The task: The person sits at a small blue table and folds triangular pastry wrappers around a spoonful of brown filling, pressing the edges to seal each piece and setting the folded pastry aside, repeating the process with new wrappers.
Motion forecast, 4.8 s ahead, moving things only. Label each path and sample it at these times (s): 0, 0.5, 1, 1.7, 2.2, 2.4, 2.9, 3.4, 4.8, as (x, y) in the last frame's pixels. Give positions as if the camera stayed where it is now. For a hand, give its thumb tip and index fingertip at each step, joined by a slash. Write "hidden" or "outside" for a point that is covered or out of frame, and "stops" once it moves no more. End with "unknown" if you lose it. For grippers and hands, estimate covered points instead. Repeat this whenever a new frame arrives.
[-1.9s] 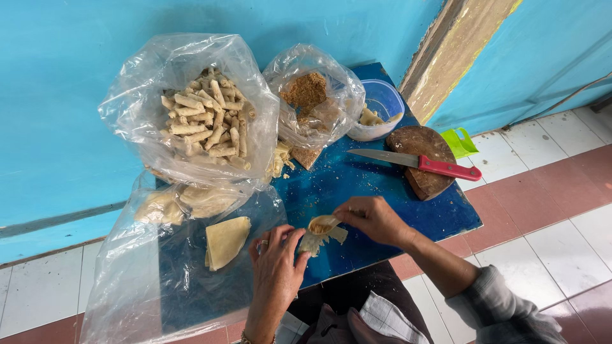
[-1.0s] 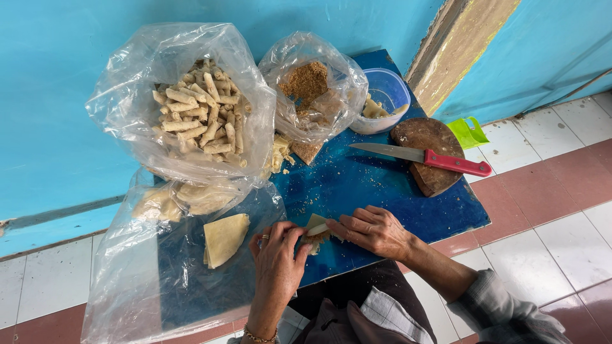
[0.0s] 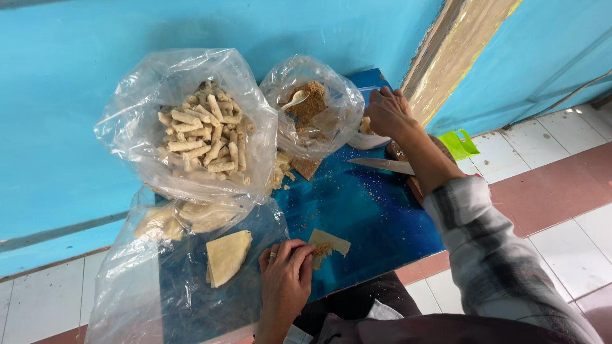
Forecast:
ragged triangular pastry wrapper: (327, 246) (327, 246) (325, 249) (322, 247) (322, 245) (321, 245) (319, 245) (319, 240) (315, 235)
left hand: (309, 258)/(312, 248) (310, 258)/(312, 246) (311, 257)/(312, 241) (310, 257)/(312, 241) (306, 267)/(303, 253) (308, 271)/(298, 260) (308, 262)/(306, 257) (323, 268)/(321, 251) (312, 239)/(310, 237)
right hand: (376, 119)/(363, 118) (391, 104)/(377, 99) (341, 235)/(315, 230) (352, 234)/(326, 230) (346, 241)/(348, 231) (347, 241)/(351, 234) (335, 247)/(331, 230) (332, 266)/(325, 243) (324, 256)/(321, 240)

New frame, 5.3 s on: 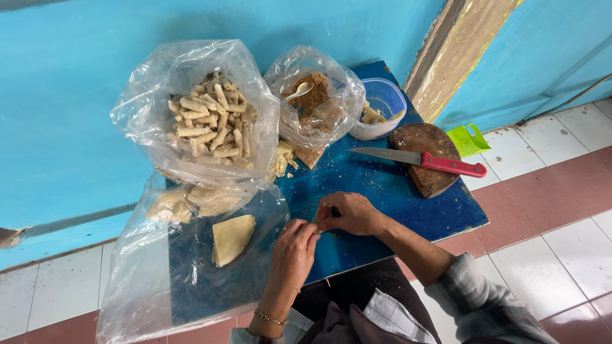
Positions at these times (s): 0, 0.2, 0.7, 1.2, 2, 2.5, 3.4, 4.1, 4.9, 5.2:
ragged triangular pastry wrapper: (318, 228) (317, 223) (316, 228) (317, 228) (313, 230) (315, 222) (320, 248) (288, 245) hidden hidden
left hand: (319, 233)/(317, 228) (316, 230)/(315, 227) (315, 234)/(311, 225) (316, 234)/(314, 231) (317, 233)/(309, 220) (315, 228)/(312, 220) (312, 253)/(311, 244) (277, 246)/(280, 239) (321, 260)/(300, 234) (302, 253)/(299, 243)
right hand: (320, 227)/(322, 218) (326, 233)/(322, 225) (322, 233)/(324, 227) (325, 238)/(324, 229) (323, 231)/(322, 224) (325, 224)/(319, 217) (322, 260)/(317, 239) (332, 230)/(329, 216) (323, 243)/(322, 196) (354, 209)/(357, 176)

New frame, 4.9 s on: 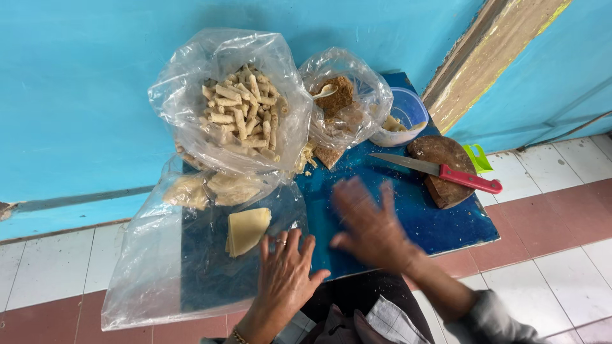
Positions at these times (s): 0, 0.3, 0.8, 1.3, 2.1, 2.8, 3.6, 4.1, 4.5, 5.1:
triangular pastry wrapper: hidden hidden hidden (257, 230) (252, 232) (345, 211) (345, 237) stops
left hand: (327, 262)/(307, 234) (306, 254)/(304, 243) (247, 249)/(241, 237) (257, 245)/(247, 236) (268, 233)/(247, 233) (250, 246)/(233, 232) (326, 241)/(326, 230) (340, 234)/(331, 223) (332, 248)/(333, 235) (330, 255)/(333, 238)
right hand: (330, 245)/(333, 198) (363, 215)/(368, 182) (329, 209)/(321, 200) (271, 234)/(265, 228) (263, 228)/(265, 219) (350, 224)/(342, 214) (388, 120)/(387, 121) (371, 124)/(363, 97) (400, 151)/(398, 117) (361, 223)/(336, 211)

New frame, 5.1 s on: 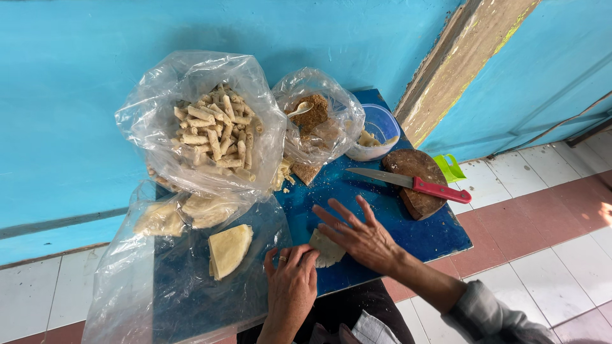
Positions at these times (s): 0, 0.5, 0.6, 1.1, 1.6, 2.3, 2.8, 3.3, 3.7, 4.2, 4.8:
small white plastic spoon: (301, 108) (301, 108) (301, 108) hidden hidden (299, 116) (310, 120) (330, 231) (325, 249) (339, 203) (302, 121)
left hand: (313, 270)/(316, 254) (314, 266)/(317, 253) (314, 266)/(317, 253) (315, 266)/(319, 257) (316, 263)/(309, 259) (311, 264)/(301, 257) (314, 261)/(308, 260) (304, 263)/(300, 251) (304, 263)/(299, 249) (308, 261)/(303, 248) (317, 264)/(311, 248)
right hand: (343, 237)/(318, 226) (358, 224)/(332, 218) (352, 237)/(329, 231) (301, 117)/(289, 111) (300, 120)/(297, 119) (316, 117)/(310, 116) (328, 122)/(321, 120) (354, 231)/(344, 221) (354, 260)/(339, 246) (367, 216)/(358, 201) (343, 247)/(349, 237)

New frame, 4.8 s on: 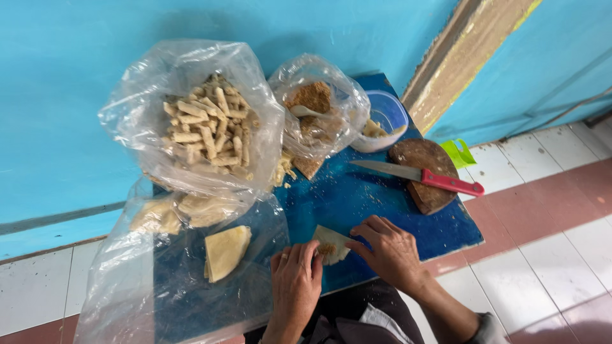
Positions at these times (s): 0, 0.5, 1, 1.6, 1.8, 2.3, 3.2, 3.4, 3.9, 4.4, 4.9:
triangular pastry wrapper: (330, 246) (322, 243) (320, 238) (317, 235) (317, 234) (317, 232) (318, 232) (319, 233) (315, 226) (267, 184) (228, 95)
left hand: (321, 258)/(315, 242) (321, 265)/(314, 243) (313, 252)/(310, 241) (311, 241)/(305, 243) (312, 246)/(312, 241) (312, 239)/(307, 238) (308, 243)/(311, 236) (313, 243)/(313, 236) (312, 233)/(310, 228) (255, 252)/(258, 251) (239, 258)/(233, 254)
right hand: (348, 241)/(353, 231) (331, 250)/(333, 239) (325, 263)/(320, 252) (325, 258)/(322, 246) (320, 246)/(321, 241) (322, 249)/(321, 241) (326, 242)/(325, 232) (325, 241)/(321, 231) (328, 233)/(320, 222) (282, 184)/(267, 180) (253, 253)/(245, 240)

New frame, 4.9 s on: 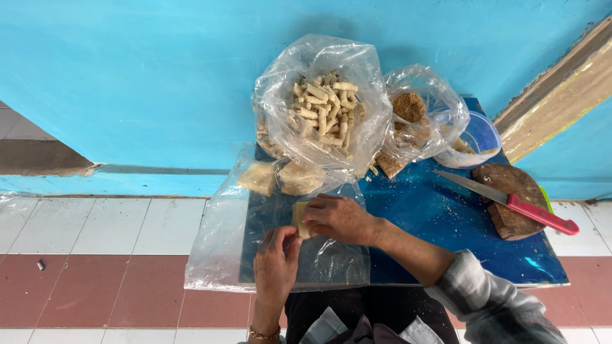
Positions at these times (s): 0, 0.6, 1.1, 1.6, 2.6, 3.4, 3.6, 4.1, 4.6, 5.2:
small white plastic spoon: (398, 119) (398, 119) (398, 119) (398, 119) hidden (396, 120) (396, 127) (397, 211) (392, 247) (410, 225)
triangular pastry wrapper: (304, 224) (312, 204) (387, 239) (389, 252) (393, 254) (393, 254) (393, 254) (388, 250) (383, 252) (391, 254)
left hand: (297, 239)/(293, 233) (300, 227)/(285, 226) (301, 229)/(289, 222) (363, 268)/(368, 259) (370, 266)/(372, 262) (370, 263)/(370, 260) (370, 261)/(369, 255) (365, 255)/(365, 243) (367, 260)/(370, 227) (373, 262)/(373, 252)
right hand: (312, 237)/(308, 223) (322, 189)/(317, 192) (386, 254)/(384, 246) (437, 161)/(433, 151) (388, 127)/(387, 127) (404, 125)/(407, 133) (406, 133)/(403, 138) (411, 218)/(408, 218) (408, 266)/(403, 246) (427, 237)/(421, 223)

